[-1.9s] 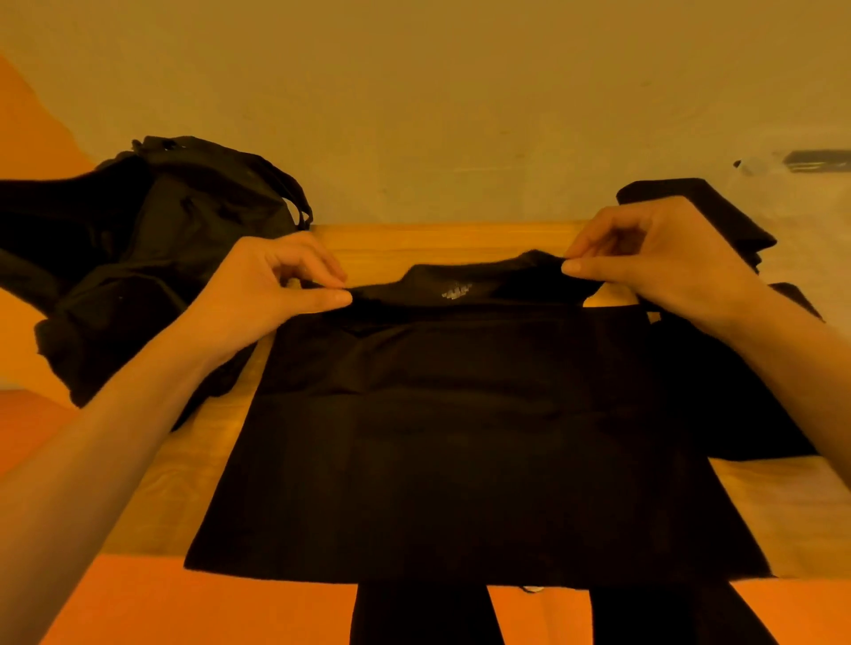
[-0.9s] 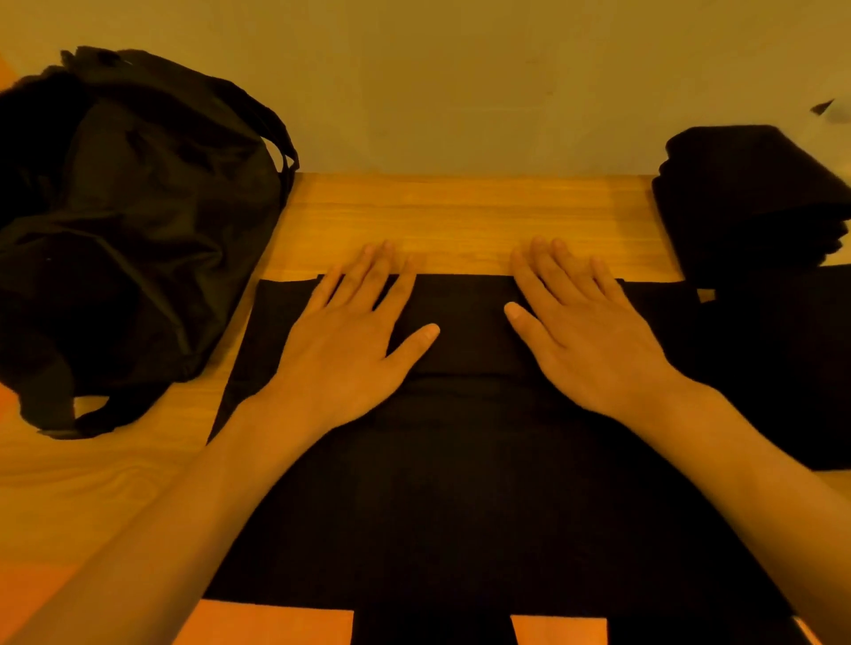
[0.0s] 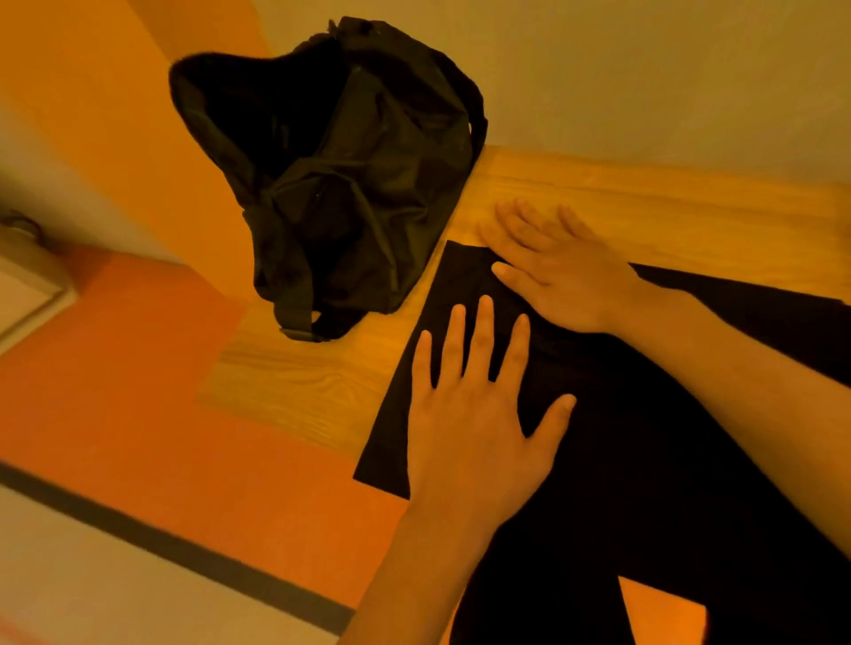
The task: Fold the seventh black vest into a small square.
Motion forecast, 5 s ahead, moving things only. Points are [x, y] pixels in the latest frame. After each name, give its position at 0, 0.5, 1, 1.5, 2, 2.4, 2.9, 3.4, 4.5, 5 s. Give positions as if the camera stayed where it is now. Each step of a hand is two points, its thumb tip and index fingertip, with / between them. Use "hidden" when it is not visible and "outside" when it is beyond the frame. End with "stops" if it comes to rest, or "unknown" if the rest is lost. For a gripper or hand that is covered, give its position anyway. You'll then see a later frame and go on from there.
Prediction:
black vest: [618, 412] [618, 412] [618, 412] [618, 412] [624, 403] [634, 408] [626, 412] [626, 413] [641, 440] [672, 511]
left hand: [567, 390]/[521, 314] [563, 391]/[510, 321] [562, 392]/[507, 310] [563, 396]/[497, 309] [582, 338]/[559, 265] [649, 324]/[607, 249] [618, 327]/[572, 250] [592, 350]/[554, 271] [346, 489]/[367, 460] [307, 451]/[310, 447]
right hand: [498, 261]/[482, 216] [474, 296]/[444, 259] [470, 263]/[442, 240] [670, 261]/[649, 195] [757, 375]/[773, 305] [746, 405]/[791, 332] [764, 389]/[799, 317] [773, 377]/[801, 310] outside outside

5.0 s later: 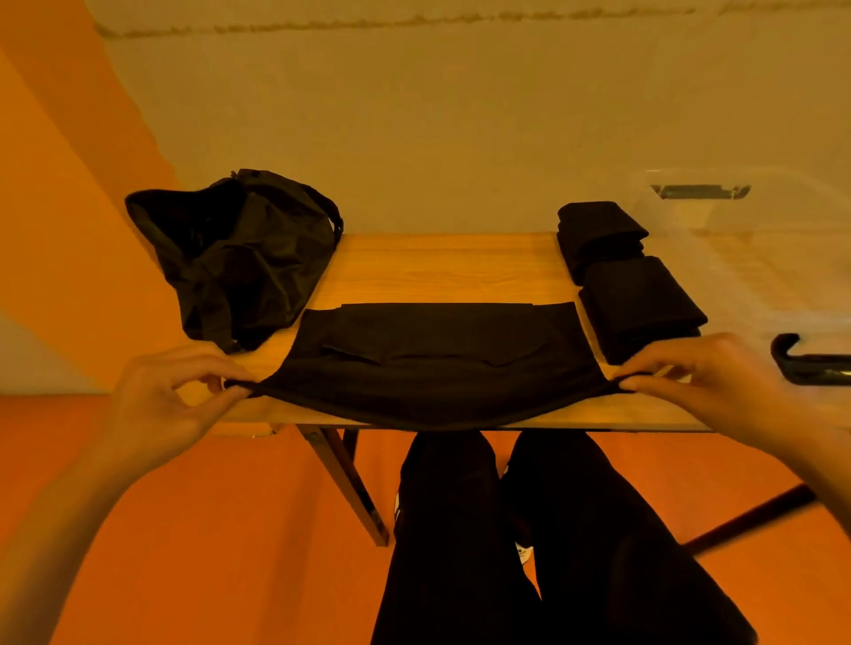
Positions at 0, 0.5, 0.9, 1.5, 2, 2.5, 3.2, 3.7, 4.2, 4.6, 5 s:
black vest: [441, 366] [439, 338] [437, 340] [448, 338] [453, 352] [441, 363] [442, 360] [446, 363] [454, 361] [459, 345] [455, 336]
left hand: [237, 382]/[239, 375] [290, 300]/[292, 289] [306, 292]/[302, 281] [420, 334]/[409, 302] [424, 354]/[389, 312] [370, 368]/[335, 321] [444, 354]/[412, 307] [403, 360]/[354, 325] [417, 348]/[366, 311] [427, 306]/[398, 276] [442, 286]/[399, 263]
right hand: [625, 377]/[613, 372] [580, 298]/[584, 292] [576, 295]/[582, 290] [474, 331]/[478, 312] [466, 340]/[481, 305] [475, 355]/[493, 313] [460, 356]/[467, 310] [498, 355]/[497, 309] [510, 361]/[496, 324] [498, 360]/[509, 324] [485, 373]/[464, 328]

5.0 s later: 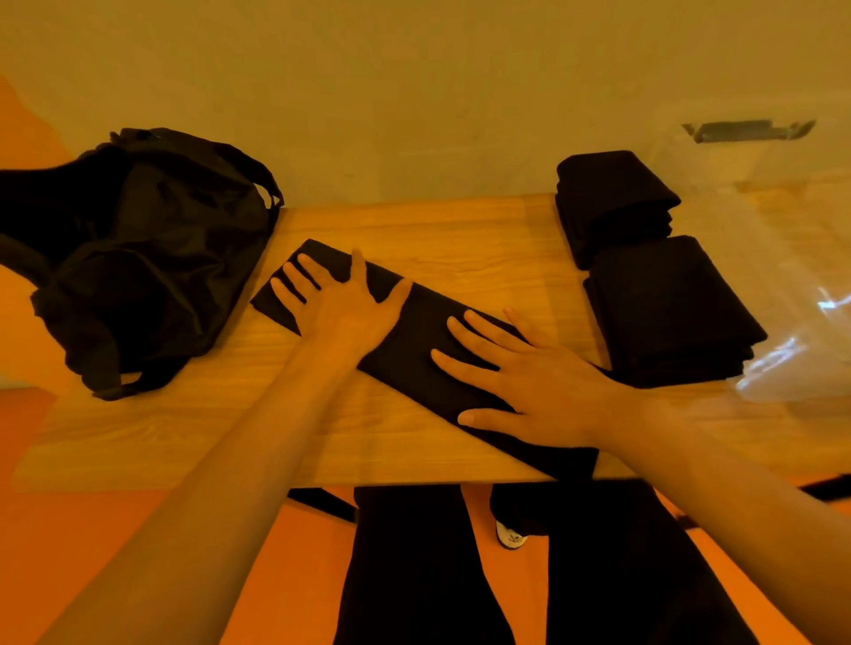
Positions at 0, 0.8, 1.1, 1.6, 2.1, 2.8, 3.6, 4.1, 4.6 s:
black vest: [425, 346] [460, 322] [456, 320] [450, 316] [449, 314] [452, 351] [444, 374] [445, 318] [443, 318]
left hand: [407, 280]/[352, 248] [478, 252]/[458, 200] [482, 247]/[459, 200] [493, 254]/[488, 208] [428, 458]/[445, 388] [392, 489]/[422, 466] [418, 455]/[418, 446] [398, 317]/[396, 338] [408, 319]/[404, 310]
right hand: [461, 410]/[433, 346] [413, 374]/[450, 326] [432, 409]/[402, 355] [391, 415]/[382, 345] [467, 461]/[445, 414] [527, 495]/[501, 467] [538, 402]/[517, 396] [486, 304]/[492, 329] [483, 301]/[490, 321]

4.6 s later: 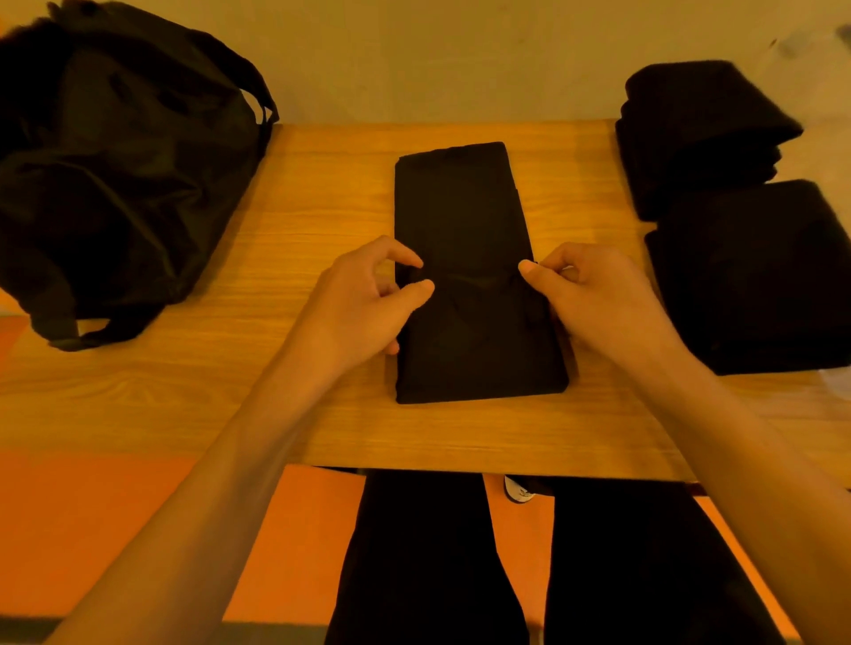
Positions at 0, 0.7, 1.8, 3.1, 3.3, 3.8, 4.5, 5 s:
black vest: [469, 275] [471, 275] [470, 273] [472, 303] [471, 304] [472, 303] [472, 300] [471, 291]
left hand: [427, 274]/[422, 262] [418, 270]/[412, 269] [469, 331]/[449, 261] [414, 148]/[398, 142] [421, 158]/[411, 127] [416, 138]/[386, 160] [418, 143]/[398, 129] [420, 199]/[427, 163]
right hand: [521, 257]/[527, 282] [525, 259]/[531, 283] [509, 324]/[507, 260] [486, 146]/[500, 177] [480, 141]/[496, 169] [495, 134]/[504, 149] [492, 141]/[499, 143] [513, 184]/[509, 168]

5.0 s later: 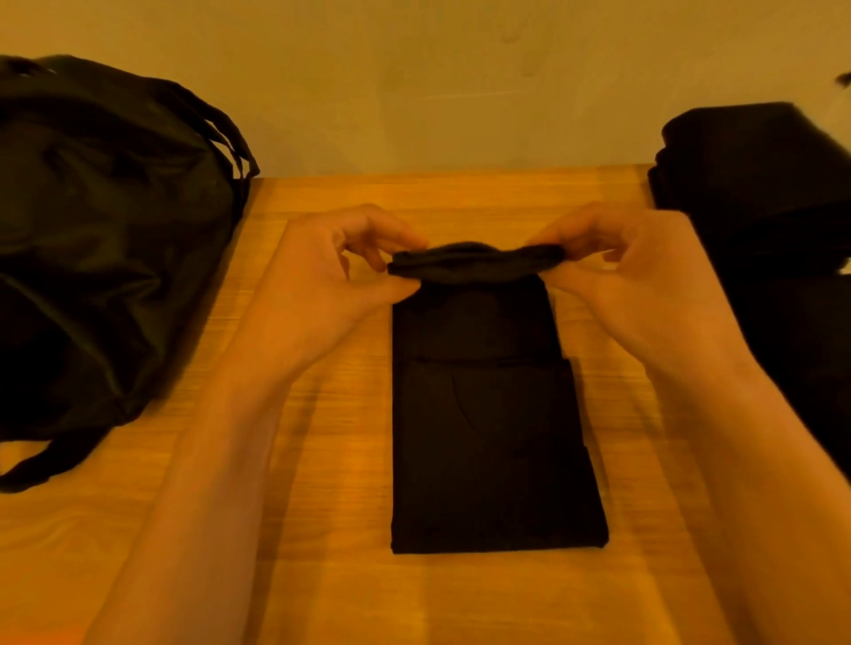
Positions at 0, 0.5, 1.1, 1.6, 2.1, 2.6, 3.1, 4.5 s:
black vest: [485, 392] [487, 409] [486, 412] [491, 433] [489, 433] [486, 414] [487, 432] [488, 432]
left hand: [420, 283]/[428, 242] [389, 351]/[436, 341] [410, 470]/[395, 502] [408, 520]/[402, 550] [393, 457]/[381, 483] [416, 360]/[421, 347] [410, 390]/[417, 383] [476, 334]/[466, 267]
right hand: [533, 263]/[529, 248] [564, 352]/[527, 335] [558, 467]/[574, 495] [573, 512]/[592, 542] [580, 429]/[595, 407] [544, 354]/[536, 335] [543, 400]/[534, 384] [479, 324]/[487, 260]

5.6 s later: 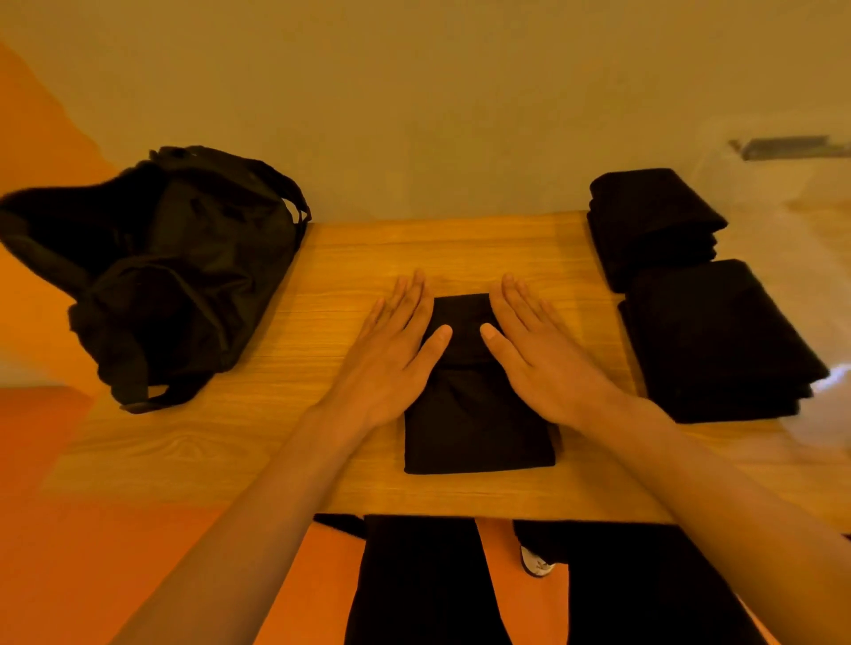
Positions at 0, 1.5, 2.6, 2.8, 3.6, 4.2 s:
black vest: [473, 384] [483, 438] [473, 393] stops
left hand: [451, 326]/[431, 277] [407, 463]/[416, 455] [394, 314]/[398, 314] [479, 366]/[464, 327] [471, 391]/[454, 327] [468, 384]/[448, 326]
right hand: [485, 328]/[495, 279] [574, 446]/[550, 430] [529, 331]/[521, 323] [482, 369]/[476, 328] [480, 382]/[485, 323] [480, 382]/[494, 322]

